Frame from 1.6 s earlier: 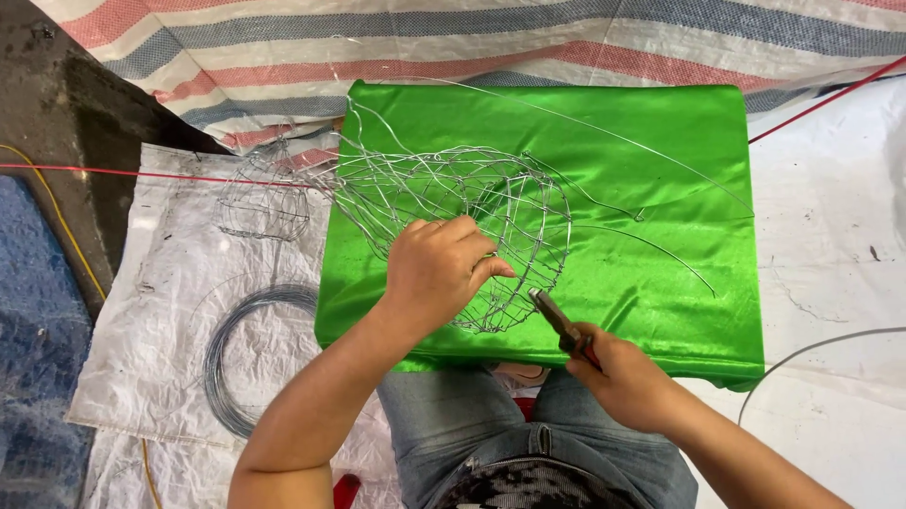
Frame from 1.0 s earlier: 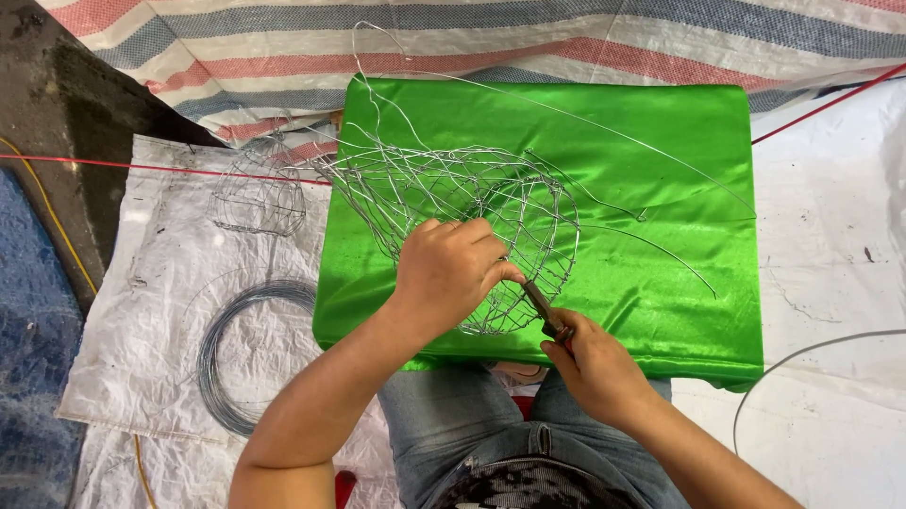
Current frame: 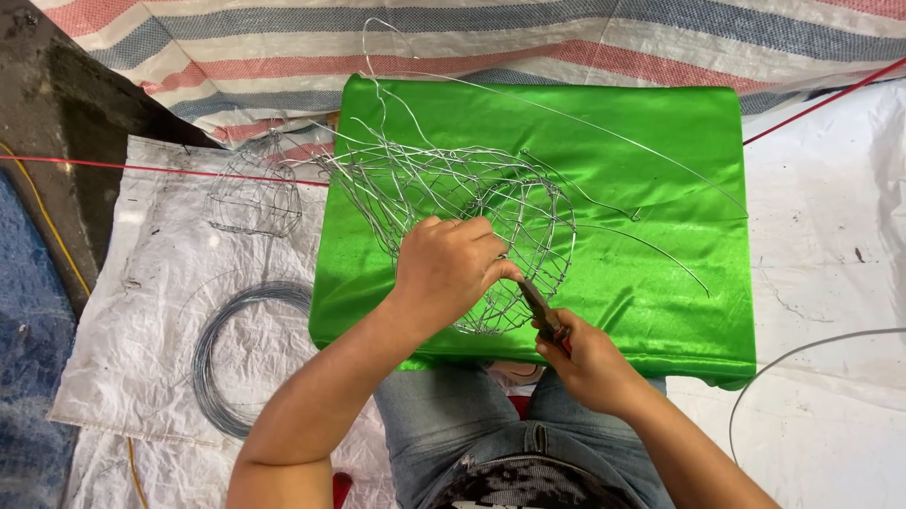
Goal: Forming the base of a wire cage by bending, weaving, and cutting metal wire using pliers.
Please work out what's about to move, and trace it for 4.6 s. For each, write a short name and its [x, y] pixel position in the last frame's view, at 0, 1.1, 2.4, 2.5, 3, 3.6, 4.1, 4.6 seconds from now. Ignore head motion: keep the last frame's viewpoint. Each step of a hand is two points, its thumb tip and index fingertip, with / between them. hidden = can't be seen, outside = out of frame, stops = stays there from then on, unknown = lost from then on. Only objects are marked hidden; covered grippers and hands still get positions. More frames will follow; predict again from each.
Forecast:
large woven wire cage: [476, 218] [476, 229] [458, 216] [460, 220] [458, 222] [462, 215] stops
red and black pliers: [551, 322] [566, 322] [626, 274] [627, 275] [629, 283] stops
left hand: [524, 270]/[497, 256] [497, 272]/[504, 268] [463, 236]/[433, 225] [462, 239]/[435, 217] [473, 239]/[442, 214] [475, 237]/[437, 227] [476, 236]/[436, 234] [464, 219]/[446, 225]
right hand: [537, 348]/[540, 334] [568, 359]/[561, 340] [611, 289]/[631, 261] [610, 291]/[632, 261] [524, 278]/[533, 250] [495, 246]/[497, 246] [493, 243]/[497, 245] [503, 244]/[509, 239]

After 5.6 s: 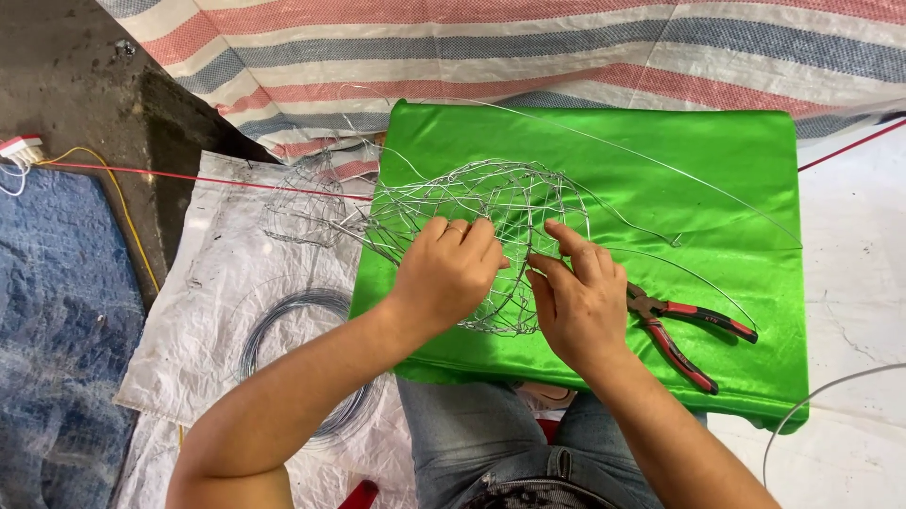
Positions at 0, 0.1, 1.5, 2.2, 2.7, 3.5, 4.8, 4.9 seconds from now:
large woven wire cage: [488, 230] [486, 228] [480, 244] [480, 237] [482, 239] [482, 251] [495, 240] [495, 241]
red and black pliers: [667, 320] [667, 320] [667, 320] [664, 312] [671, 323] [578, 341] [577, 326] [579, 324]
left hand: [492, 231]/[481, 252] [509, 237]/[502, 245] [492, 256]/[490, 273] [502, 243]/[495, 245] [500, 248]/[481, 242] [498, 262]/[500, 265] [538, 243]/[535, 258] [539, 243]/[535, 256]
right hand: [531, 266]/[531, 260] [528, 266]/[527, 258] [522, 276]/[517, 275] [654, 318]/[673, 288] [664, 341]/[679, 321] [581, 371]/[575, 344] [564, 350]/[562, 327] [566, 347]/[562, 321]

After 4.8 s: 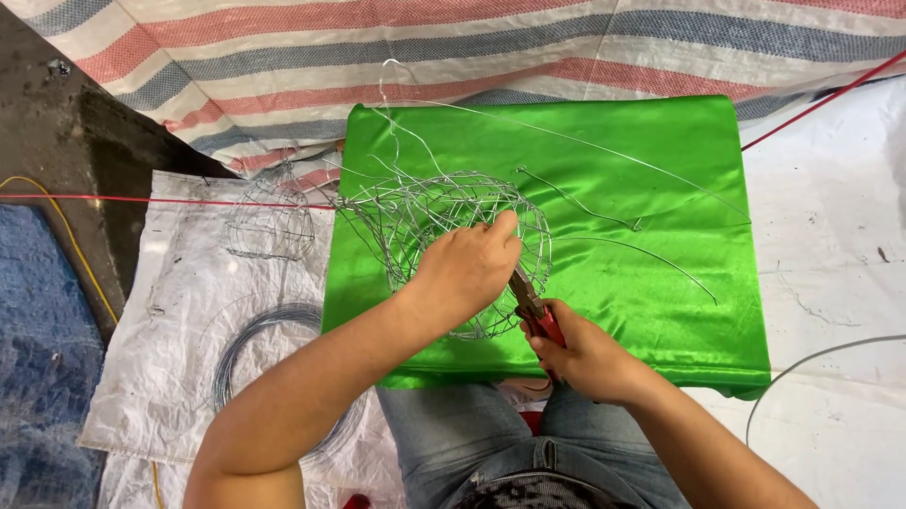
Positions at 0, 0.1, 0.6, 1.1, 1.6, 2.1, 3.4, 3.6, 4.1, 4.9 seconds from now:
large woven wire cage: [456, 240] [456, 242] [456, 241] [454, 243] [448, 243] [442, 246] [381, 240] [379, 233] [513, 184] [554, 195]
red and black pliers: [539, 317] [541, 315] [538, 316] [542, 312] [605, 343] [610, 304] [609, 322] stops
left hand: [498, 240]/[497, 255] [499, 240]/[496, 253] [497, 242]/[494, 254] [497, 247]/[495, 258] [482, 264]/[475, 276] [470, 299]/[464, 270] [430, 317]/[412, 298] [446, 310]/[401, 307] [510, 298]/[469, 251] [542, 262]/[516, 234]
right hand: [534, 343]/[530, 321] [534, 339]/[530, 314] [528, 341]/[533, 309] [537, 335]/[536, 305] [606, 367]/[588, 337] [614, 325]/[604, 289] [481, 250]/[466, 248] [486, 253]/[474, 247] [570, 279]/[572, 244] [598, 300]/[602, 263]

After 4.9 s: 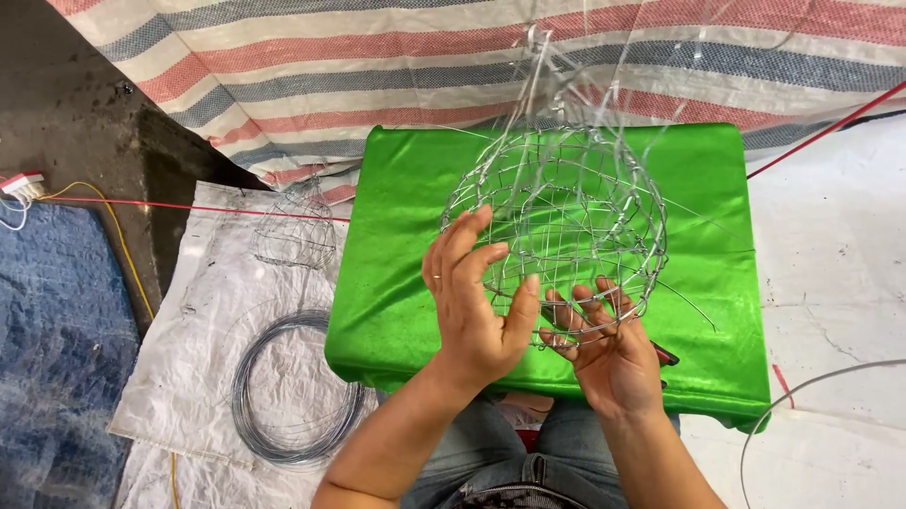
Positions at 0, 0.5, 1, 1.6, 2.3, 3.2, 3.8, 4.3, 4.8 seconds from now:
large woven wire cage: [555, 212] [569, 210] [575, 214] [569, 217] [581, 219] [573, 229] [579, 230] [576, 232] [557, 237]
left hand: [536, 274]/[511, 246] [538, 331]/[511, 321] [530, 321]/[525, 309] [545, 326]/[523, 322] [536, 293]/[522, 317] [560, 308]/[506, 312] [546, 279]/[509, 287] [551, 299]/[521, 287] [512, 334]/[509, 312]
right hand: [600, 317]/[606, 281] [606, 317]/[606, 280] [602, 319]/[612, 295] [606, 325]/[614, 294] [614, 319]/[628, 297] [612, 333]/[618, 297] [607, 344]/[622, 302] [612, 339]/[619, 304] [604, 344]/[605, 307]

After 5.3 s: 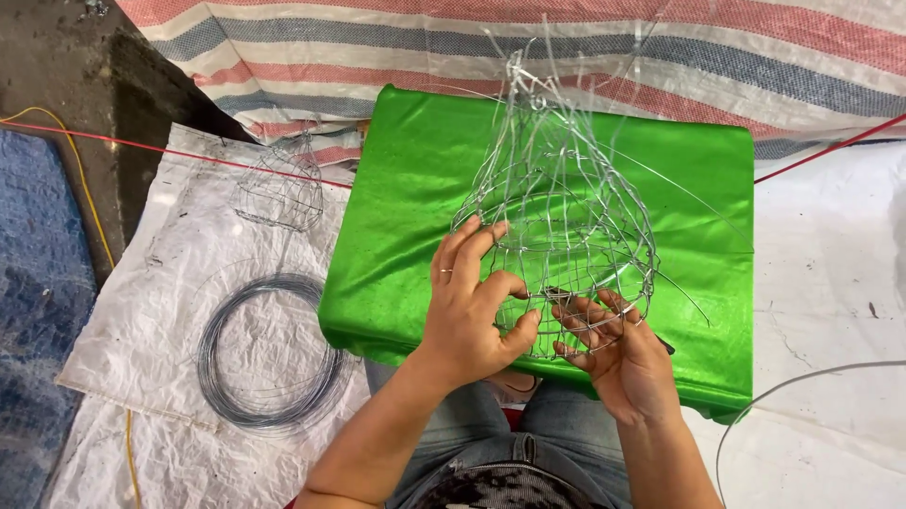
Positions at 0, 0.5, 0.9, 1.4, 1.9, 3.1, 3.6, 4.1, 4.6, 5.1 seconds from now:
large woven wire cage: [558, 233] [525, 240] [522, 243] [524, 244] [519, 254] [520, 256] [523, 259] [521, 261] stops
left hand: [536, 310]/[519, 294] [542, 288]/[514, 282] [546, 292]/[520, 287] [526, 284]/[502, 255] [500, 252]/[511, 238] [499, 258]/[505, 256] [483, 255]/[484, 272] [502, 269]/[490, 259] [509, 277]/[494, 265] [515, 293]/[497, 278]
right hand: [612, 316]/[605, 293] [564, 351]/[597, 319] [557, 329]/[561, 315] [562, 324]/[564, 317] [570, 330]/[569, 321] stops

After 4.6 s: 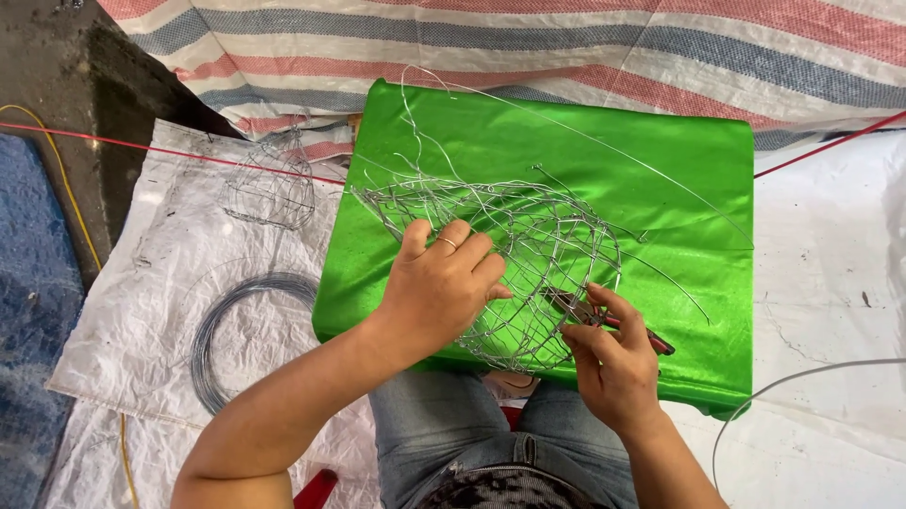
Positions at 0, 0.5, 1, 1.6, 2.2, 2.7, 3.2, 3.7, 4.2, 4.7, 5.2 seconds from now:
large woven wire cage: [512, 260] [510, 261] [506, 259] [507, 258] [512, 260] [513, 256] [511, 247] [506, 236] [510, 238] [525, 246] [541, 256]
red and black pliers: [595, 318] [595, 318] [595, 318] [595, 318] [595, 318] [595, 318] [595, 318] [596, 322] [640, 341] [615, 398] [629, 367]
left hand: [504, 280]/[488, 268] [510, 297]/[492, 281] [510, 292]/[479, 272] [510, 289]/[471, 270] [546, 323]/[513, 303] [552, 327]/[517, 288] [550, 315]/[515, 271] [525, 296]/[499, 235] [534, 302]/[504, 252] [553, 315]/[535, 279] [568, 332]/[559, 296]
right hand: [569, 335]/[567, 329] [568, 333]/[567, 327] [564, 330]/[560, 324] [565, 333]/[562, 326] [576, 321]/[568, 321] [575, 311]/[569, 306] [598, 315]/[604, 306] [586, 346]/[621, 308] [625, 348]/[623, 347] [602, 414]/[584, 382] [632, 390]/[632, 349]

